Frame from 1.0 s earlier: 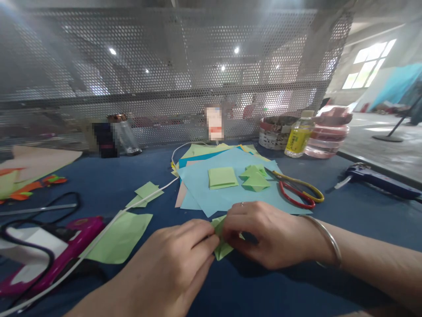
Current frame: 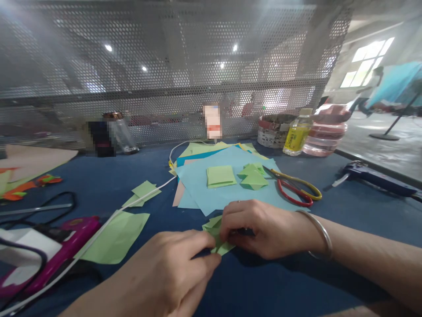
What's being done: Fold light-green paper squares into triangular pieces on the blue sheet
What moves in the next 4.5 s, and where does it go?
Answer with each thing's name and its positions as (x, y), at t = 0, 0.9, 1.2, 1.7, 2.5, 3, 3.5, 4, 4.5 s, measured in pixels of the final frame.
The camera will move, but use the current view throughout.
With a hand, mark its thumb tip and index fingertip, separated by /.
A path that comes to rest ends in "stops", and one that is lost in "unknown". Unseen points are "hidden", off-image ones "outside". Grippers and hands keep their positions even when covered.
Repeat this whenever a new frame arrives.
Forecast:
left hand: (210, 263)/(219, 274) (214, 260)/(224, 261) (213, 263)/(225, 264) (213, 263)/(220, 269) (210, 266)/(221, 273) (210, 268)/(223, 274) (211, 260)/(219, 265) (212, 255)/(212, 268) (214, 255)/(220, 261)
right hand: (232, 236)/(226, 247) (241, 238)/(235, 253) (241, 239)/(236, 253) (244, 238)/(233, 254) (249, 247)/(245, 255) (247, 237)/(236, 251) (238, 229)/(232, 234) (234, 236)/(229, 242) (233, 234)/(229, 244)

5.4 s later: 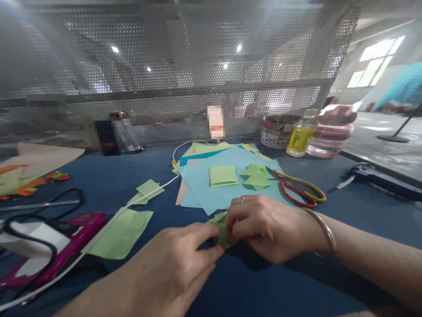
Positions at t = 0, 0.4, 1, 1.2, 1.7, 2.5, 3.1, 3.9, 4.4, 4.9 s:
light-green folded paper triangle: (222, 231) (223, 230) (223, 231) (225, 232) (228, 234) (225, 234) (215, 243) (219, 230) (220, 235) (223, 235)
left hand: (213, 261)/(224, 265) (212, 262)/(224, 268) (212, 261)/(224, 266) (213, 261)/(224, 265) (213, 255)/(234, 248) (207, 226)/(221, 222) (207, 222)/(216, 222) (203, 229)/(217, 235) (209, 267)/(224, 236) (213, 239)/(218, 251)
right hand: (248, 234)/(236, 250) (246, 240)/(241, 251) (247, 244)/(242, 256) (245, 224)/(230, 238) (244, 222)/(234, 232) (228, 209)/(245, 221) (229, 226)/(225, 230) (234, 223)/(230, 230) (238, 232)/(234, 234) (233, 245)/(236, 242)

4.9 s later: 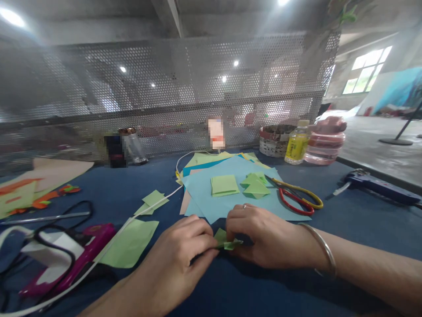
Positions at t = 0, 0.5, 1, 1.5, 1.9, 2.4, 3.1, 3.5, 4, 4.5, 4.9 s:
light-green folded paper triangle: (224, 241) (221, 237) (221, 239) (220, 240) (220, 240) (219, 241) (219, 239) (219, 237) (219, 237) (219, 239) (217, 234)
left hand: (215, 245)/(219, 257) (211, 240)/(217, 242) (213, 235)/(215, 238) (210, 236)/(208, 245) (212, 239)/(212, 242) (212, 242)/(211, 248) (212, 238)/(213, 246) (212, 238)/(213, 247) (212, 238)/(213, 245) (213, 237)/(213, 246) (218, 236)/(214, 248)
right hand: (233, 251)/(236, 247) (232, 238)/(231, 242) (228, 235)/(232, 238) (228, 236)/(224, 229) (229, 239)/(228, 234) (227, 243)/(230, 240) (227, 243)/(229, 240) (223, 241)/(218, 237) (220, 239)/(221, 232) (224, 240)/(229, 243) (225, 235)/(232, 241)

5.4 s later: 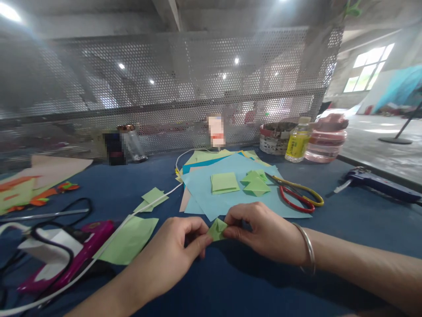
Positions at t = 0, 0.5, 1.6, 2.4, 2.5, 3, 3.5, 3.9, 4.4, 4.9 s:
light-green folded paper triangle: (218, 230) (219, 224) (218, 239) (218, 234) (217, 241) (218, 249) (218, 248) (218, 249) (220, 247) (220, 245)
left hand: (213, 234)/(203, 251) (211, 225)/(188, 245) (222, 245)/(196, 260) (212, 221)/(207, 230) (216, 226)/(212, 229) (214, 238)/(214, 239) (213, 238)/(215, 238) (210, 239)/(215, 246) (209, 241)/(212, 255) (206, 245)/(213, 261)
right hand: (226, 230)/(233, 235) (224, 224)/(235, 231) (227, 248)/(234, 253) (229, 244)/(227, 237) (229, 249)/(226, 240) (228, 240)/(228, 237) (233, 239)/(226, 236) (232, 239)/(226, 241) (229, 236)/(225, 246) (231, 236)/(230, 249)

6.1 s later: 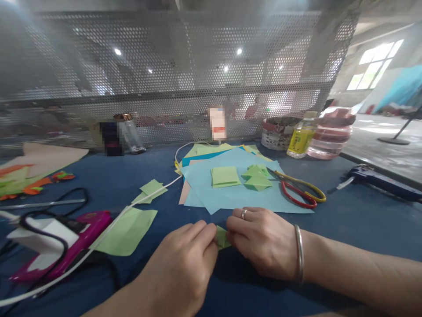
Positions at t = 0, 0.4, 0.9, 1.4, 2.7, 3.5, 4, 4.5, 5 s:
light-green folded paper triangle: (222, 238) (222, 235) (222, 236) (220, 233) (212, 249) (260, 185) (261, 171) stops
light-green paper square: (225, 175) (225, 175) (225, 175) (225, 175) (225, 175) (225, 175) (225, 175) (224, 175) (211, 218)
left hand: (209, 247)/(211, 265) (216, 250)/(215, 269) (212, 252)/(221, 254) (212, 255)/(221, 255) (197, 216)/(217, 218) (201, 211)/(215, 213) (200, 214)/(218, 216) (200, 214)/(217, 218) (207, 226)/(212, 221)
right hand: (230, 235)/(241, 248) (230, 238)/(242, 248) (233, 237)/(242, 248) (231, 239)/(233, 249) (220, 241)/(221, 231) (262, 189)/(259, 189) (252, 174)/(252, 169) (235, 181)/(229, 175) (231, 217)/(226, 223)

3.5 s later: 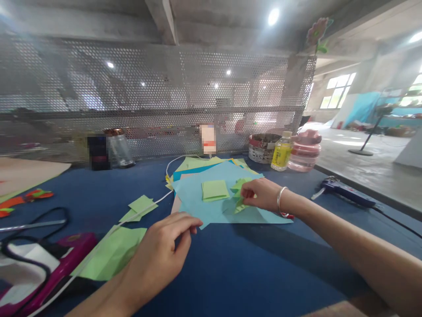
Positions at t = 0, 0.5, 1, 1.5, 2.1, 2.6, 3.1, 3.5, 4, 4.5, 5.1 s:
light-green folded paper triangle: (241, 199) (242, 186) stops
light-green paper square: (215, 189) (215, 189) (213, 189) (200, 232) (204, 244) (200, 245) (200, 246) (201, 243) (203, 238) stops
left hand: (190, 225)/(204, 226) (190, 228)/(207, 229) (190, 228)/(206, 232) (196, 240)/(201, 235) (200, 258)/(192, 268) (198, 254)/(197, 245) (197, 254)/(200, 239) (200, 248)/(192, 255) (200, 238)/(196, 249) (200, 238)/(196, 251) (200, 238)/(191, 253)
right hand: (247, 201)/(245, 201) (238, 188)/(239, 182) (223, 194)/(218, 188) (218, 229)/(214, 236) (218, 264)/(219, 252) (212, 241)/(214, 233) (212, 248)/(218, 234) (213, 246)/(218, 241) (214, 236)/(217, 238) stops

